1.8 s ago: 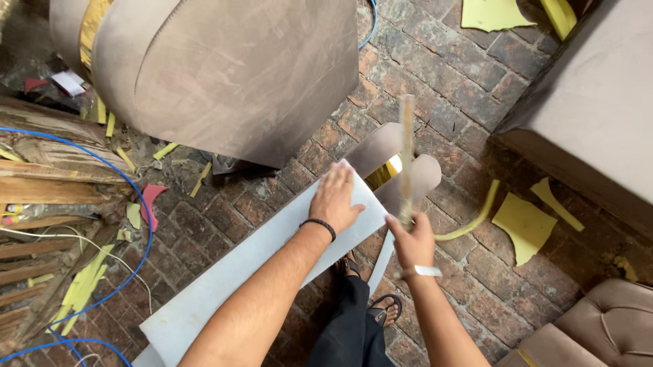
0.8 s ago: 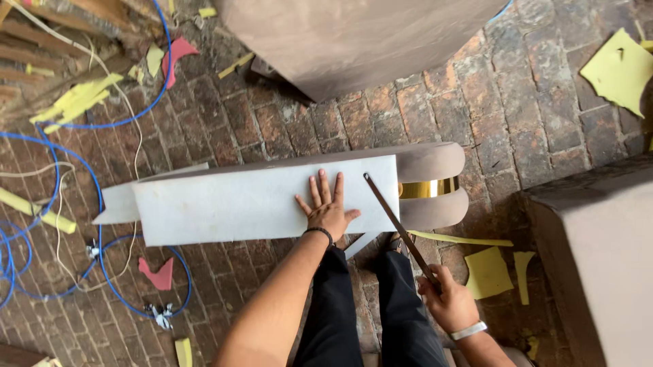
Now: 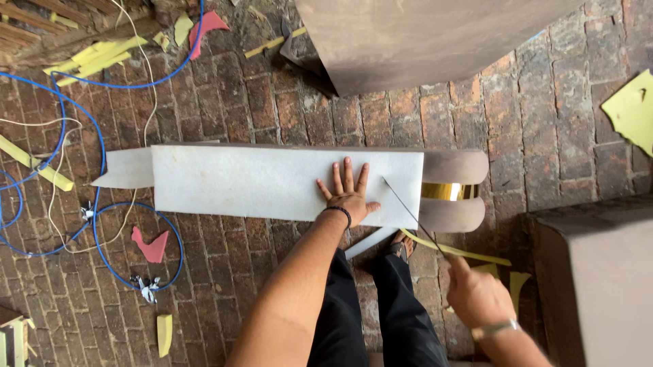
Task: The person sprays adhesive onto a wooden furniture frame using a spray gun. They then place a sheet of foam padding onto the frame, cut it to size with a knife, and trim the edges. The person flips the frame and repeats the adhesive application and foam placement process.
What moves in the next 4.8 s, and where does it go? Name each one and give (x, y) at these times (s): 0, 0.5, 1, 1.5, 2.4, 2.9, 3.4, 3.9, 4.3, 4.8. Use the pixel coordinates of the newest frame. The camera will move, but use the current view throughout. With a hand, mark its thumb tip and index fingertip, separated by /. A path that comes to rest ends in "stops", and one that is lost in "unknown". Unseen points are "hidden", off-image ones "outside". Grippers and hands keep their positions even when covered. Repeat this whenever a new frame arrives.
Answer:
long metal knife blade: (418, 221) (421, 219) (416, 210) (409, 222) (391, 233) (405, 231) (413, 219) (418, 195) (418, 186) (404, 171)
left hand: (378, 204)/(364, 163) (380, 205)/(365, 164) (376, 212)/(365, 164) (376, 220)/(367, 164) (360, 228)/(360, 170) (365, 224)/(390, 180) (376, 198)/(408, 181) (371, 198)/(409, 178) (377, 194)/(403, 167) (361, 198)/(385, 160)
right hand: (457, 278)/(456, 262) (461, 266)/(461, 264) (438, 231)/(439, 233) (414, 229)/(416, 239) (398, 243)/(388, 243) (408, 242)/(401, 253) (418, 230)/(421, 235) (424, 201)/(429, 209) (430, 194)/(436, 198) (416, 180)/(417, 171)

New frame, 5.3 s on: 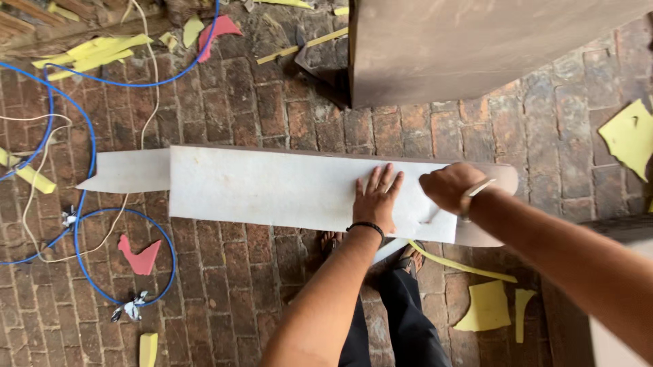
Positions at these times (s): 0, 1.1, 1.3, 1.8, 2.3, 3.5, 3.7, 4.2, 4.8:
long metal knife blade: hidden (414, 186) (422, 194) (416, 218) (459, 222) (459, 209) (457, 212) (453, 220) (453, 264)
round white foam cutout: hidden hidden (426, 199) (426, 199) (433, 197) (507, 127) stops
left hand: (389, 229)/(400, 169) (394, 232)/(389, 167) (392, 231)/(390, 166) (391, 232)/(389, 167) (393, 235)/(390, 169) (404, 230)/(392, 179) (408, 234)/(394, 179) (411, 240)/(398, 185) (406, 253)/(395, 190)
right hand: (427, 188)/(431, 185) (419, 185)/(418, 196) (436, 207)/(426, 197) (444, 237)/(441, 231) (516, 246)/(502, 229) (503, 230)/(484, 229) (456, 216)/(464, 225) (474, 220)/(476, 249) (494, 303)/(488, 293)

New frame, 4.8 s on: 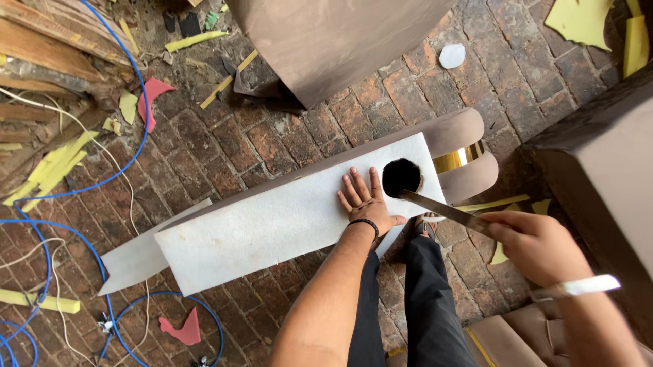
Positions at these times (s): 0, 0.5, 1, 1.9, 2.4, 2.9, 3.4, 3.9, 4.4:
long metal knife blade: (449, 212) (506, 210) (522, 198) (412, 143) (413, 147) (419, 171) (435, 189) (439, 167) (444, 143)
left hand: (405, 220)/(370, 167) (405, 192)/(388, 161) (474, 243)/(476, 233) (416, 178)/(405, 141) stops
right hand: (498, 232)/(491, 225) (518, 261)/(512, 255) (527, 265)/(520, 254) (429, 200)/(431, 175) (431, 207)/(430, 185) (434, 221)/(434, 198) (448, 225)/(452, 205) (447, 202)/(450, 189) (454, 166)/(455, 165)

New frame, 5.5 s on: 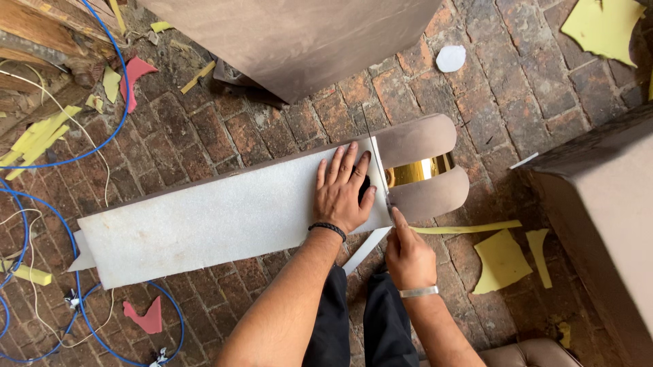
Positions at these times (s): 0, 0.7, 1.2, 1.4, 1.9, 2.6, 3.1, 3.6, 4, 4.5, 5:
long metal knife blade: (377, 163) (404, 280) (393, 118) (352, 116) (483, 120) (368, 179) (371, 175) (377, 190) (380, 209) (380, 197) (380, 187)
thin white foam strip: hidden (381, 173) (377, 152) (375, 145) (457, 174) (507, 181) stops
right hand: (394, 235)/(395, 210) (411, 318)/(415, 294) (390, 182)/(397, 181) (373, 169)/(389, 173) (455, 189)/(454, 199) (383, 237)/(388, 213) (377, 242)/(383, 220) (382, 251)/(387, 230) (386, 270)/(391, 246) (390, 272)/(395, 248) (392, 256)/(401, 236)

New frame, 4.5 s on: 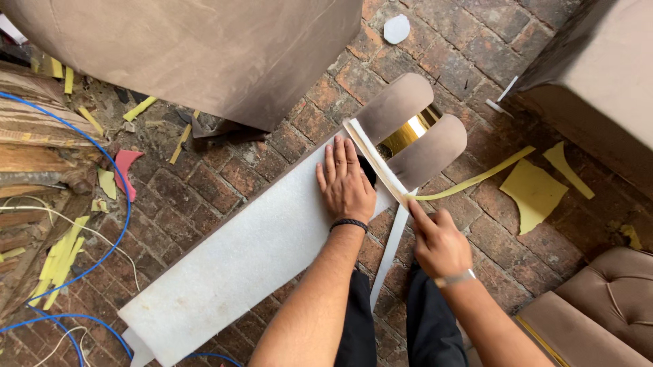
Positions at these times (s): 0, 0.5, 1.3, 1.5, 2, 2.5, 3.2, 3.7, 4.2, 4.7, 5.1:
long metal knife blade: (379, 165) (374, 155) (527, 126) (560, 150) (388, 105) (294, 80) (226, 143) (238, 120) (239, 123) (231, 126) (228, 149)
white foam edge strip: (381, 156) (381, 156) (513, 161) (517, 188) (459, 164) stops
left hand: (359, 168)/(346, 136) (359, 172)/(346, 140) (356, 167)/(344, 135) (357, 165)/(343, 133) (315, 153)/(292, 130) (315, 158)/(286, 134) (252, 226)/(201, 218) (230, 246)/(173, 235) (202, 270)/(146, 273) (181, 284)/(143, 307) (198, 315)/(172, 340)
right hand: (419, 232)/(413, 207) (413, 215)/(414, 192) (500, 195)/(501, 198) (522, 211)/(524, 205) (409, 170)/(407, 175) (331, 125)/(331, 119) (267, 173)/(274, 164) (273, 165)/(279, 175) (273, 166)/(279, 174) (265, 170)/(272, 177) (268, 191)/(277, 196)

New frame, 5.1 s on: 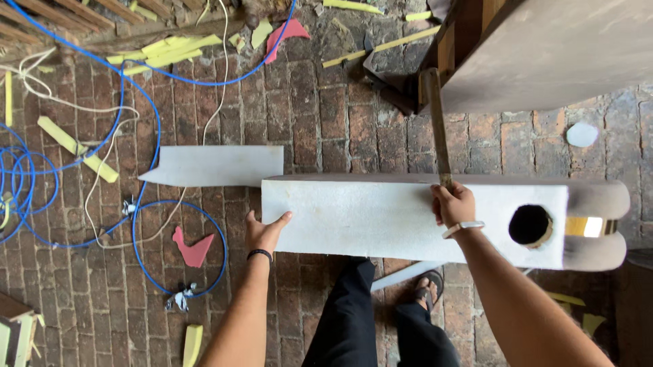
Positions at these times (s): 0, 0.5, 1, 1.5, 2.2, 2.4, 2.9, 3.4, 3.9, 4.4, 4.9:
long metal knife blade: (439, 131) (451, 169) (472, 178) (480, 261) (470, 261) (418, 285) (393, 260) (392, 243) (339, 228) (280, 181) (359, 78)
upholstered armrest frame topped with white foam: (439, 220) (432, 226) (433, 238) (417, 302) (423, 306) (414, 314) stops
left hand: (292, 213)/(249, 209) (306, 244)/(256, 233) (307, 245)/(254, 235) (298, 247)/(257, 219) (332, 291)/(312, 256) (375, 324)/(384, 264) (366, 295)/(382, 258) (225, 316)/(189, 293) (129, 282)/(127, 253) (105, 233)/(116, 201) (150, 102)/(145, 59)
right hand: (434, 184)/(435, 193) (456, 217)/(462, 218) (470, 212)/(474, 217) (470, 298)/(468, 306) (467, 305)/(472, 304) (421, 306)/(424, 308) (405, 295)/(407, 293) (386, 293)/(377, 290) (306, 268)/(295, 267) (253, 221)/(243, 225) (313, 127)/(305, 132)

